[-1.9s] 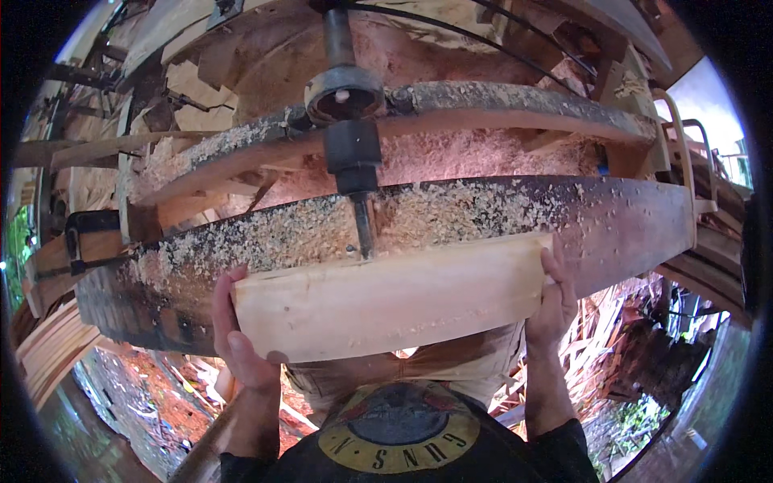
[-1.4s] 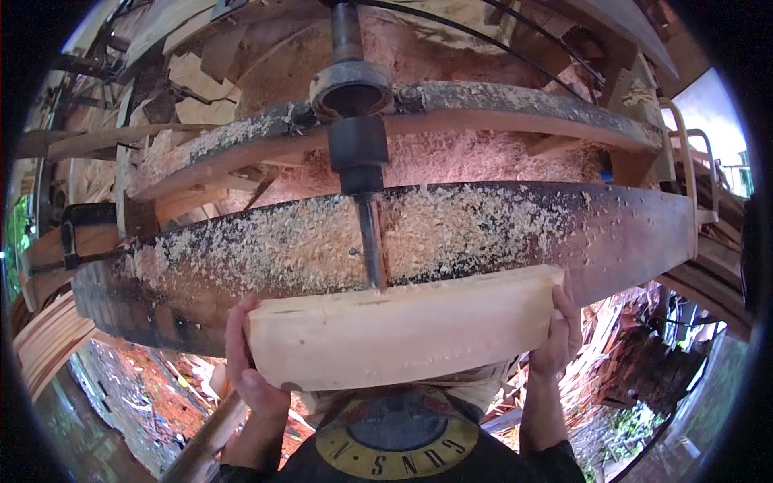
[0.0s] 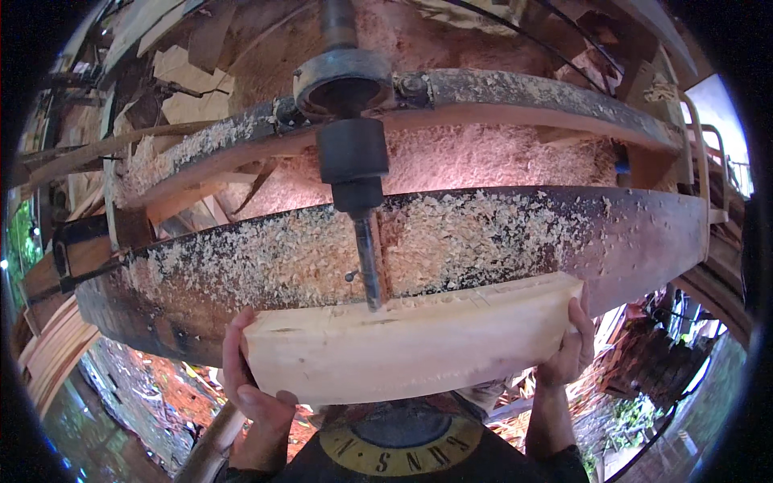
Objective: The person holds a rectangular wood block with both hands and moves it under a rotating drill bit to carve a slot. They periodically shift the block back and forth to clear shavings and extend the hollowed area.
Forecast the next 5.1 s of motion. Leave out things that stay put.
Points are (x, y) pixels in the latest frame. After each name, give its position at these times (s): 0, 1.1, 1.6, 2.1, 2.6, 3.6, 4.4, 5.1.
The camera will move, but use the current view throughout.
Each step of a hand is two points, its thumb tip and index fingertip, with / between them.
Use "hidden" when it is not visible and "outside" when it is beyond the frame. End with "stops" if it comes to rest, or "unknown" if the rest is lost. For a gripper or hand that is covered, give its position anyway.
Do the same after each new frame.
pale rectangular wood block: (408, 345) (406, 319) (412, 348) (419, 350) (417, 347) (416, 327) (420, 331) (427, 350)
left hand: (256, 391)/(234, 317) (224, 365)/(220, 282) (254, 397)/(238, 317) (262, 407)/(241, 318) (265, 398)/(240, 318) (244, 370)/(232, 293) (244, 373)/(234, 296) (274, 411)/(242, 329)
right hand: (572, 328)/(568, 303) (572, 297)/(569, 268) (568, 318)/(565, 290) (580, 329)/(578, 306) (582, 324)/(581, 302) (582, 301)/(577, 277) (573, 308)/(566, 281) (585, 329)/(582, 309)

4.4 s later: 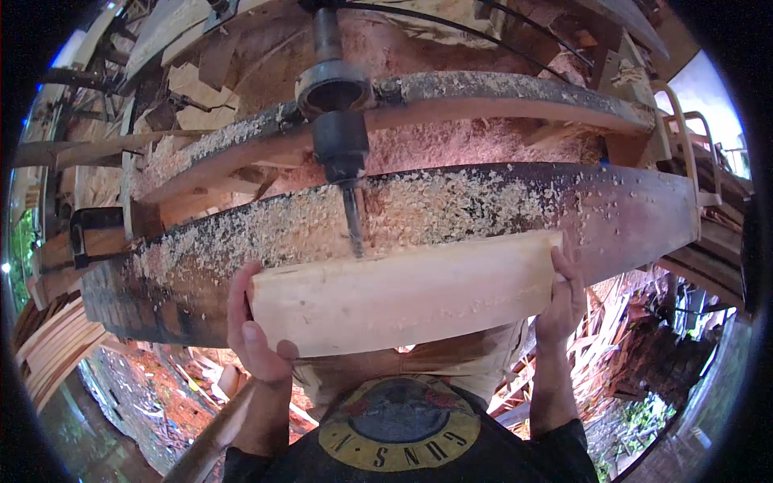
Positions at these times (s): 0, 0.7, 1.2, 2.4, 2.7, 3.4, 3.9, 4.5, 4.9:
pale rectangular wood block: (406, 296) (413, 315) (422, 341) (416, 299) (417, 297) (416, 292) (415, 282) (420, 306) (421, 293)
left hand: (243, 329)/(239, 269) (268, 366)/(244, 298) unknown
right hand: (558, 282)/(548, 257) (573, 303)/(567, 282) (580, 301)/(572, 282) (568, 287)/(559, 262) (567, 288)/(560, 261) (566, 286)/(556, 261) (563, 277)/(555, 250) (562, 292)/(556, 272) (570, 280)/(564, 258)

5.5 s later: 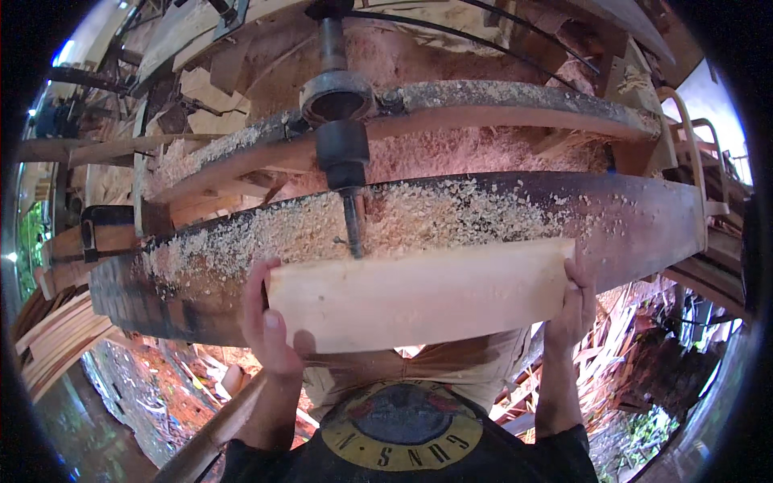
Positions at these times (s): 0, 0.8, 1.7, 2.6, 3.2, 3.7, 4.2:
left hand: (268, 311)/(258, 263) (255, 318)/(255, 271) (260, 304)/(251, 261) (268, 307)/(263, 266) (277, 295)/(272, 256) (285, 305)/(279, 269) (296, 327)/(280, 285)
right hand: (570, 286)/(563, 269) (568, 288)/(561, 266) (569, 279)/(564, 261) (570, 279)/(567, 266) (576, 277)/(571, 264) (580, 271)/(575, 257) (585, 266)/(580, 254)

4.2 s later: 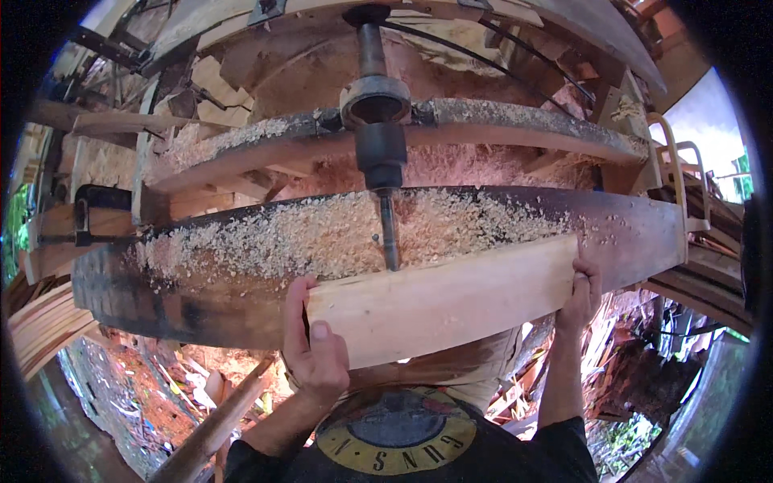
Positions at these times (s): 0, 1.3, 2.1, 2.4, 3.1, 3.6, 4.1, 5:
pale rectangular wood block: (446, 304) (443, 309) (442, 309) (432, 301) (428, 304) (425, 311) (422, 301) (428, 304)
left hand: (318, 326)/(299, 284) (301, 340)/(277, 290) (303, 341)/(279, 289) (290, 324)/(270, 274) (277, 322)/(264, 278) (278, 331)/(268, 289) (269, 317)/(259, 277) (280, 313)/(269, 274)
right hand: (579, 274)/(574, 263) (584, 292)/(580, 280) (576, 292)/(572, 284) (571, 288)/(568, 277) (565, 295)/(560, 275) (562, 297)/(557, 277) (562, 294)/(554, 277) (566, 292)/(561, 277)

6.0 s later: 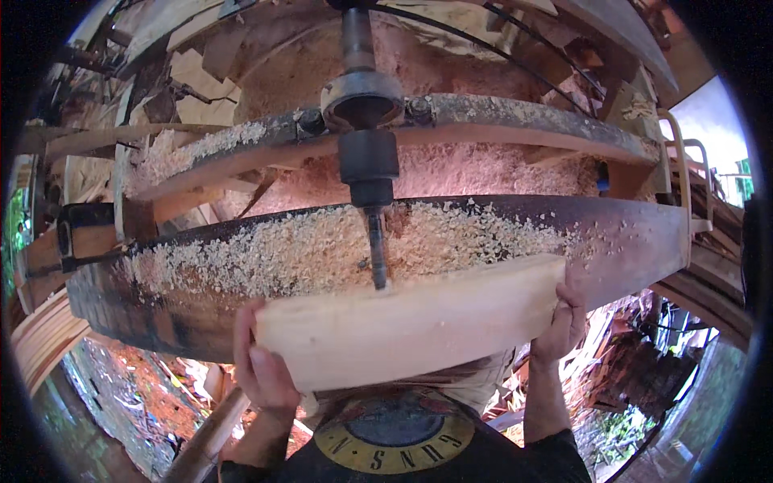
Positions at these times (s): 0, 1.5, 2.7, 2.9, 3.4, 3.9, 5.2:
pale rectangular wood block: (412, 327) (418, 316) (399, 333) (401, 327) (400, 330) (394, 322) (395, 333)
left hand: (252, 347)/(245, 303) (259, 330)/(252, 283) (237, 363)/(229, 314) (236, 346)/(234, 302) (233, 357)/(232, 308) (221, 344)/(221, 300) (231, 377)/(222, 328)
right hand: (558, 303)/(554, 288) (568, 300)/(565, 290) (551, 306)/(548, 295) (554, 306)/(551, 294) (552, 307)/(549, 296) (552, 309)/(548, 298) (549, 315)/(546, 305)

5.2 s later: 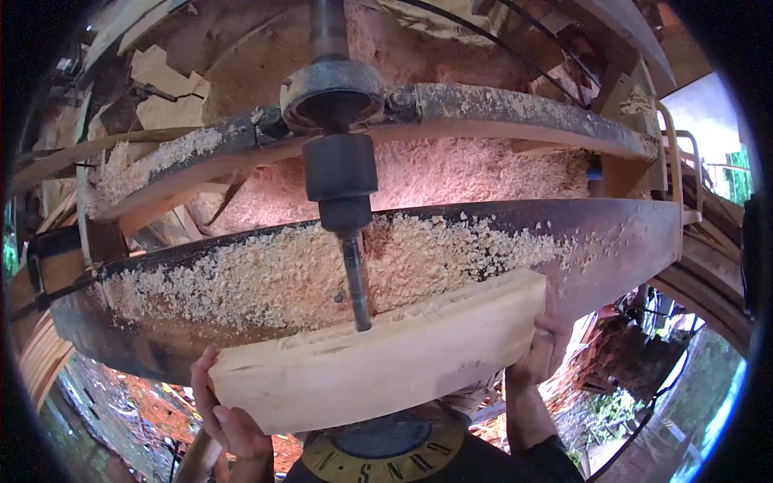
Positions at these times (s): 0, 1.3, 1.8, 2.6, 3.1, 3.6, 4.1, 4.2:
pale rectangular wood block: (380, 361) (383, 345) (382, 360) (375, 362) (368, 352) (373, 352) (368, 340) (371, 348)
left hand: (213, 413)/(198, 357) (204, 384)/(196, 327) (205, 398)/(194, 347) (200, 405)/(189, 351) (188, 395)/(182, 343) (191, 389)/(193, 336) (189, 373)/(188, 321) (191, 386)/(186, 333)
right hand: (544, 328)/(541, 318) (549, 319)/(547, 309) (541, 320)/(539, 311) (538, 320)/(535, 312) (534, 319)/(534, 312) (541, 313)/(537, 303) stops

